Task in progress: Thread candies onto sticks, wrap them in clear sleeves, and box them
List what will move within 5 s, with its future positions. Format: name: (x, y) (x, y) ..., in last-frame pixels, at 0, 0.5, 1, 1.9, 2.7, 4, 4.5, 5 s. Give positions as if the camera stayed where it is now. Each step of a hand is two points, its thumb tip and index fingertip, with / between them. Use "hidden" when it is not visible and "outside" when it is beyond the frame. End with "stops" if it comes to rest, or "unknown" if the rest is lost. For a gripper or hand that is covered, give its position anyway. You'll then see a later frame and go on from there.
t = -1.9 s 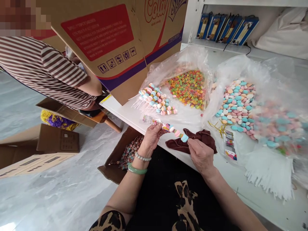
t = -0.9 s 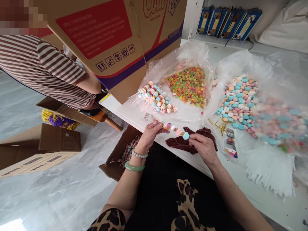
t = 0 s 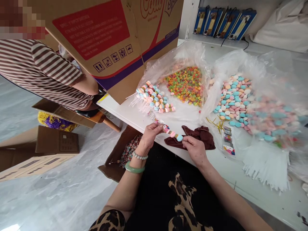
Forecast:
pastel candy skewer: (171, 133) (173, 130) (171, 127) (174, 129) (172, 126) (171, 131) (174, 127) (171, 128)
clear printed sleeve: (158, 123) (168, 121) (163, 121) (165, 122) (166, 119) (163, 124) (169, 121) (166, 122)
left hand: (164, 125)/(164, 126) (172, 128)/(172, 129) (160, 114)/(165, 118) (172, 124)/(171, 125) (171, 126)/(174, 123) (173, 124)/(174, 124) (174, 126)/(178, 126) (168, 122)/(167, 120)

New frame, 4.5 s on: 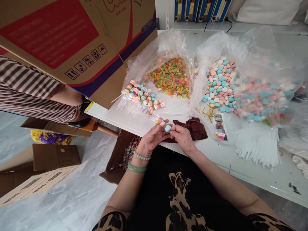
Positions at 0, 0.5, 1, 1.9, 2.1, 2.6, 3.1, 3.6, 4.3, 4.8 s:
left hand: (161, 123)/(167, 121) (155, 119)/(155, 118) (152, 118)/(156, 119) (161, 123)/(159, 122) (162, 123)/(162, 123) (154, 116)/(159, 115) (154, 117)/(159, 120) (158, 120)/(163, 122) (164, 123)/(161, 119) (159, 119)/(161, 121)

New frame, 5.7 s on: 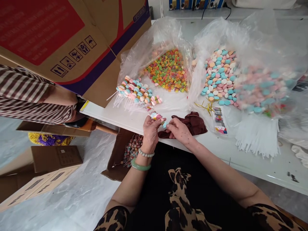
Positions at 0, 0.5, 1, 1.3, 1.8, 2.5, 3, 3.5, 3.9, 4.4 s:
left hand: (163, 119)/(158, 117) (153, 113)/(157, 115) (163, 117)/(167, 121) (165, 118)/(164, 117) (162, 117)/(169, 117) (160, 117)/(164, 117) (147, 109)/(154, 111) (159, 116)/(162, 120) (154, 114)/(154, 114) (162, 117)/(162, 116)

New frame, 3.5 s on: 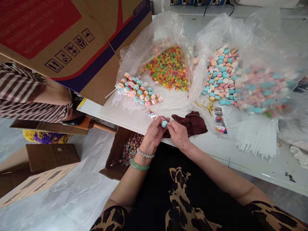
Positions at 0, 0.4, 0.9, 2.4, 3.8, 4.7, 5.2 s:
pastel candy skewer: (157, 119) (157, 120) (160, 119) (155, 117) (155, 110) (154, 111) (159, 111)
clear printed sleeve: (152, 115) (152, 115) (155, 115) (151, 115) (154, 109) (153, 110) (159, 111)
left hand: (160, 115)/(163, 119) (155, 114)/(155, 113) (163, 116)/(162, 116) (160, 117)/(157, 116) (161, 121)/(163, 127) (157, 124)/(159, 125) (166, 124)/(165, 125)

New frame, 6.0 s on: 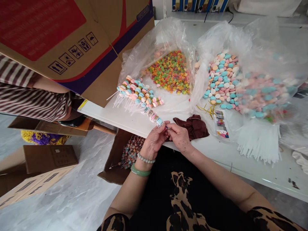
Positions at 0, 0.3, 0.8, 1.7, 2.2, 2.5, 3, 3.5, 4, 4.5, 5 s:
pastel candy skewer: (154, 116) (151, 116) (162, 117) (178, 115) (183, 116) (179, 115) (181, 115) (182, 116) (182, 116) (183, 115) (180, 112)
clear printed sleeve: (153, 116) (150, 115) (161, 116) (177, 114) (184, 115) (180, 113) (182, 114) (183, 115) (183, 115) (183, 114) (181, 110)
gold twist tie: hidden hidden hidden hidden hidden hidden (216, 105) (217, 108) (213, 107) (198, 117) (174, 123)
left hand: (166, 124)/(168, 123) (162, 122)/(164, 122) (171, 123)/(175, 125) (188, 129)/(185, 134) (179, 126)/(176, 131) (176, 124)/(174, 129) (178, 126)/(176, 130) (179, 126)/(176, 130) (179, 125)/(176, 130) (180, 124)/(178, 128) (178, 123)/(176, 130)
right hand: (168, 130)/(163, 129) (165, 132)/(165, 133) (169, 132)/(171, 137) (190, 126)/(191, 123) (214, 105)/(210, 104) (220, 103)/(216, 105) (222, 106)/(219, 106) (222, 108)/(223, 107) (220, 108)/(214, 107) (207, 113)/(200, 114) (180, 125)/(176, 129)

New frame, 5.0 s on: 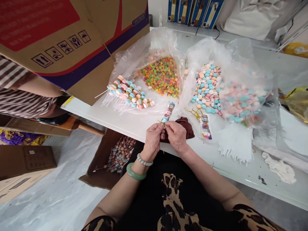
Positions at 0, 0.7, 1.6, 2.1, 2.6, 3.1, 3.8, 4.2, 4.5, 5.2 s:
pastel candy skewer: (168, 113) (181, 149) (150, 154) (136, 158) hidden hidden hidden hidden hidden hidden
clear printed sleeve: (168, 112) (183, 149) (150, 155) (135, 158) hidden hidden hidden hidden hidden hidden
gold twist tie: (162, 123) (164, 144) (153, 136) (142, 158) hidden hidden hidden hidden hidden hidden
clear printed sleeve: (205, 127) (205, 127) (205, 127) (205, 127) (206, 124) (206, 124) (213, 123) (214, 122) (196, 121) (124, 120)
dark brown cloth: (183, 129) (183, 129) (183, 129) (183, 129) (183, 129) (183, 130) (176, 129) (176, 129) (174, 130) (162, 127)
left hand: (165, 123)/(163, 130) (169, 142)/(166, 145) (153, 139)/(156, 149) (132, 159)/(136, 156) (154, 140)/(148, 146) (180, 140)/(182, 135) (174, 129)/(170, 130) (176, 132)/(173, 133) (171, 129)/(169, 118) (126, 118)/(126, 119)

